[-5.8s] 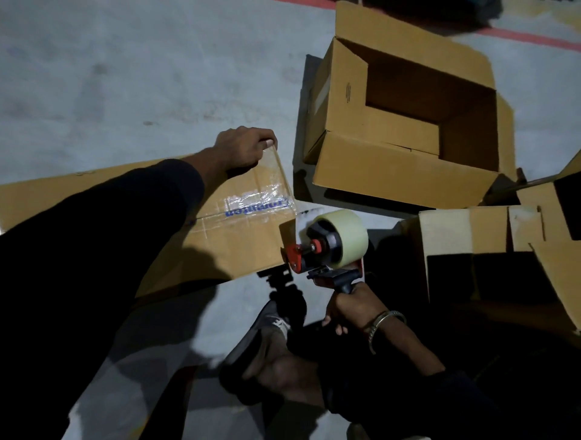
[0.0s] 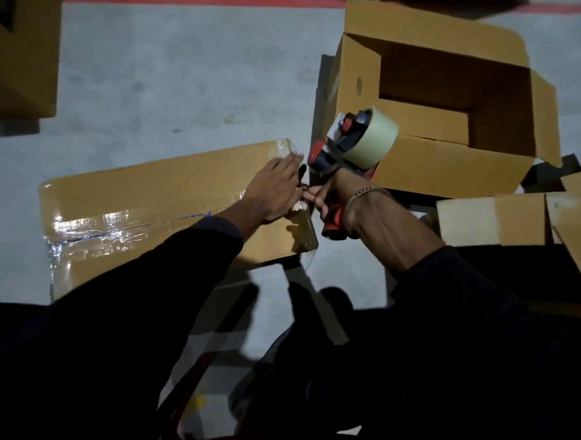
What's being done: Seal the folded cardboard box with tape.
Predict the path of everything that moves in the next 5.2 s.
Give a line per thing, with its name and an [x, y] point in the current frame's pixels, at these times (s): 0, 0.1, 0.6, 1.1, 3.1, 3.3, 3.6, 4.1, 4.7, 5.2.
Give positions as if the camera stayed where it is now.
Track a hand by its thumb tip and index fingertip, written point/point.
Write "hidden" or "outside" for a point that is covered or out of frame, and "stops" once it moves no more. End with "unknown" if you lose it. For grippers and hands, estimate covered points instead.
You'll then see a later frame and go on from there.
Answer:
red and black tape dispenser: [350, 156] [350, 144] [363, 111] [377, 135] [43, 211] [44, 215] [47, 221] [53, 233] stops
cardboard box with blue-printed tape: [177, 218] [177, 218] [177, 218] [177, 218] [177, 218] [177, 218] [177, 218] [177, 218] [186, 222] [188, 210]
left hand: [299, 187]/[295, 164] [294, 169]/[289, 149] [312, 217]/[305, 196] [306, 260]/[311, 223] outside outside [1, 269]/[3, 261] outside [71, 245]/[47, 254] [66, 222]/[48, 243]
right hand: [320, 188]/[308, 186] [319, 190]/[308, 182] [319, 152]/[302, 139] [343, 168]/[326, 152] outside/[19, 237] unknown

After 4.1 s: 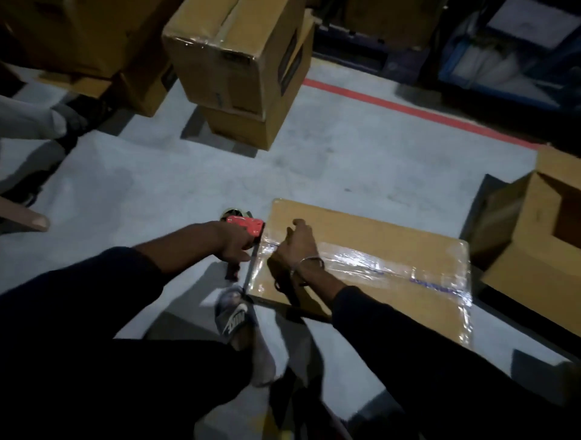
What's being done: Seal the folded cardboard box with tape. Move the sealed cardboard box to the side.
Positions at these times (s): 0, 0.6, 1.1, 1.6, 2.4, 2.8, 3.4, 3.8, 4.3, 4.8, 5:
cardboard box with blue-printed tape: [363, 270] [361, 269] [366, 260] [395, 133] [351, 82] [327, 100] [319, 85] [320, 93] stops
empty plain cardboard box: [536, 240] [536, 240] [536, 240] [536, 240] [536, 240] [536, 240] [536, 240] [536, 240] [536, 240] outside [575, 269]
left hand: [248, 255]/[243, 248] [288, 252]/[262, 250] [296, 235]/[268, 242] [297, 134]/[282, 138] [317, 117]/[312, 121] [318, 133]/[315, 139] [309, 108]/[304, 124] [329, 150]/[328, 145] [407, 236]/[400, 235] [470, 253]/[463, 252] [460, 259]/[440, 254]
right hand: [283, 244]/[292, 225] [440, 288]/[475, 303] [439, 263]/[479, 281] [514, 74]/[559, 103] [401, 1]/outside [353, 18]/[361, 21] [336, 77]/[341, 70] [369, 146]/[385, 135] [482, 230]/[515, 229] [498, 256]/[499, 263] [463, 275]/[463, 273]

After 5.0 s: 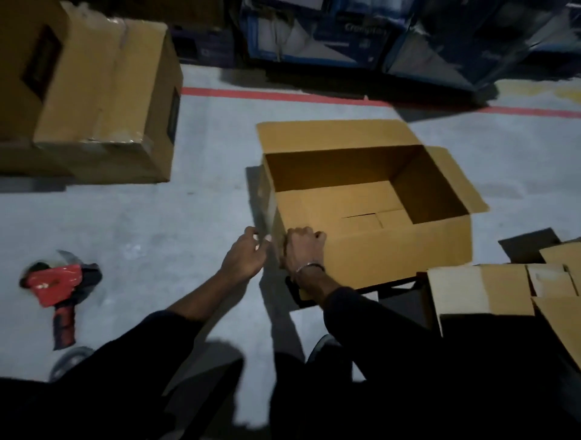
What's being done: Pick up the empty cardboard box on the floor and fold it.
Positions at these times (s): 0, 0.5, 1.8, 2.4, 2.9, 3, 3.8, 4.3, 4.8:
empty plain cardboard box: [363, 207] [258, 215] [225, 219] [218, 225] [217, 226] [222, 226] [219, 240] [228, 245] [241, 235]
left hand: [270, 234]/[259, 234] [168, 281]/[176, 288] [129, 351]/[137, 354] [89, 345]/[92, 346] [158, 320]/[125, 299] [166, 307]/[128, 277] [133, 249]/[100, 241] [134, 239]/[125, 231] [204, 342]/[194, 308]
right hand: [287, 246]/[288, 243] [258, 323]/[265, 314] [194, 302]/[220, 293] [187, 290]/[212, 278] [253, 264]/[262, 239] [255, 236]/[264, 211] [255, 134]/[263, 116] [260, 202]/[259, 170] [301, 270]/[316, 287]

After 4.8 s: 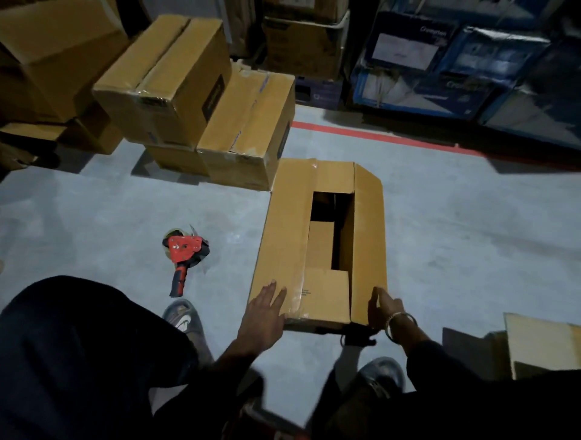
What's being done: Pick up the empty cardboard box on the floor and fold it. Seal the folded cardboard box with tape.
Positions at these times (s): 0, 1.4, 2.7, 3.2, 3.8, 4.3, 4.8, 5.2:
red and black tape dispenser: [184, 249] [184, 249] [185, 240] [207, 241] [360, 217] [391, 217] [396, 246] [391, 260]
empty plain cardboard box: [320, 245] [323, 248] [321, 249] [321, 249] [321, 249] [319, 254] [319, 257] [318, 280]
left hand: [286, 314]/[283, 287] [283, 316]/[263, 298] [190, 274]/[187, 275] [225, 269]/[216, 264] [329, 291]/[346, 247] [308, 236]/[280, 228] [304, 253]/[280, 250] [294, 284]/[271, 282]
right hand: [372, 283]/[382, 304] [316, 312]/[354, 321] [216, 268]/[214, 270] [240, 254]/[244, 262] [337, 236]/[342, 238] [370, 241]/[362, 237] [367, 248]/[357, 237] [363, 267]/[351, 257]

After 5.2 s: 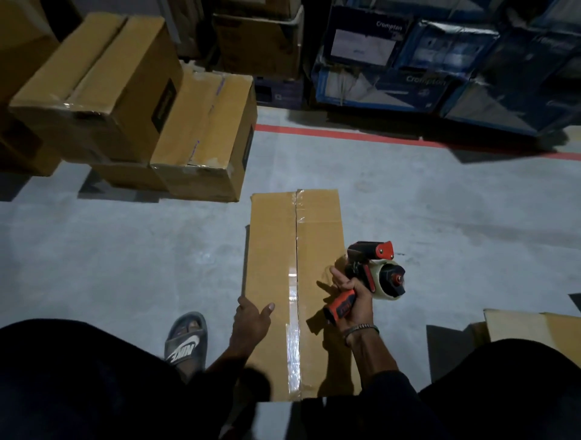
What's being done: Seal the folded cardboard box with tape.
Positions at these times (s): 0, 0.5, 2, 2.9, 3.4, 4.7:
red and black tape dispenser: [370, 272] [345, 237] [329, 199] [294, 235] [297, 231] [290, 240]
empty plain cardboard box: [298, 292] [297, 298] [297, 298] [297, 298] [297, 298] [306, 307]
left hand: [271, 306]/[247, 306] [281, 228]/[298, 257] [293, 170]/[298, 170] [292, 181]/[295, 170] [294, 191]/[298, 182] [298, 199]/[297, 197]
right hand: [343, 285]/[329, 273] [319, 271]/[314, 273] [325, 249]/[329, 253] [291, 282]/[294, 285] [291, 278]/[294, 282] [294, 292]/[301, 298]

